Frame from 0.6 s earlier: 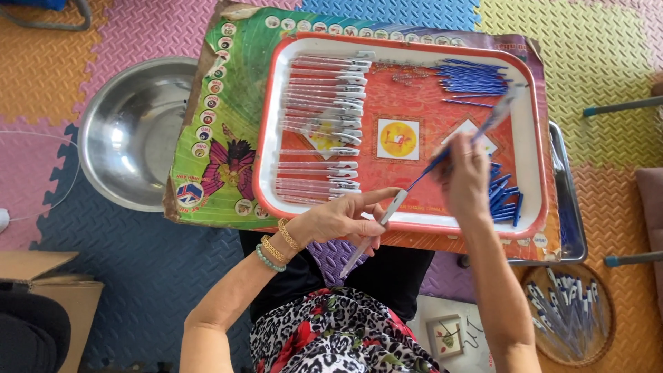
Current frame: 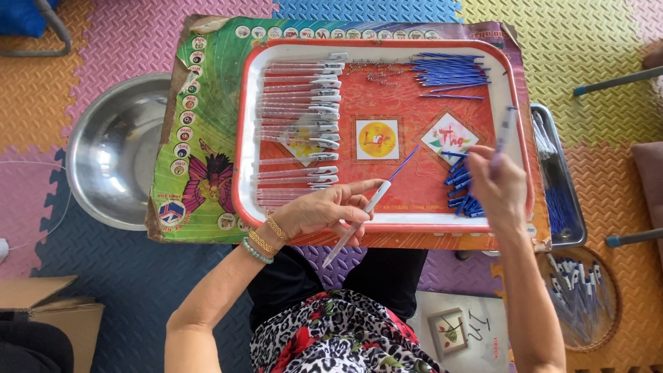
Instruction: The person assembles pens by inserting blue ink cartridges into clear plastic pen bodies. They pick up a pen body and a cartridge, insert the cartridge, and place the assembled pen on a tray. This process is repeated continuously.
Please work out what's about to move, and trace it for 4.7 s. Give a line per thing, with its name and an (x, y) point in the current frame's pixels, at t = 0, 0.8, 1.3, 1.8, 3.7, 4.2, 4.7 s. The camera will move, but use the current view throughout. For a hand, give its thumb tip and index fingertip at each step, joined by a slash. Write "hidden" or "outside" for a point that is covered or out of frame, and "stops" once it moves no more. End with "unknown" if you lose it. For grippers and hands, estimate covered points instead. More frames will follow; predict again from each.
clear pen body with white clip: (357, 223) (320, 174) (300, 148) (298, 154) stops
blue ink cartridge: (402, 166) (417, 117) (447, 122) stops
assembled blue and white pen: (501, 141) (457, 86) (483, 92) (431, 108) hidden hidden hidden
bunch of grey pen parts: hidden hidden hidden hidden (203, 143) (181, 143) (185, 160)
left hand: (366, 219)/(387, 183) (353, 119)/(355, 120) (299, 156)/(305, 144) (187, 125)/(195, 114) (211, 143)/(193, 156) (184, 150)/(183, 159) (188, 163)/(195, 178)
right hand: (472, 157)/(467, 152) (445, 97)/(442, 103) (479, 104)/(485, 115) (438, 119)/(438, 105) unknown

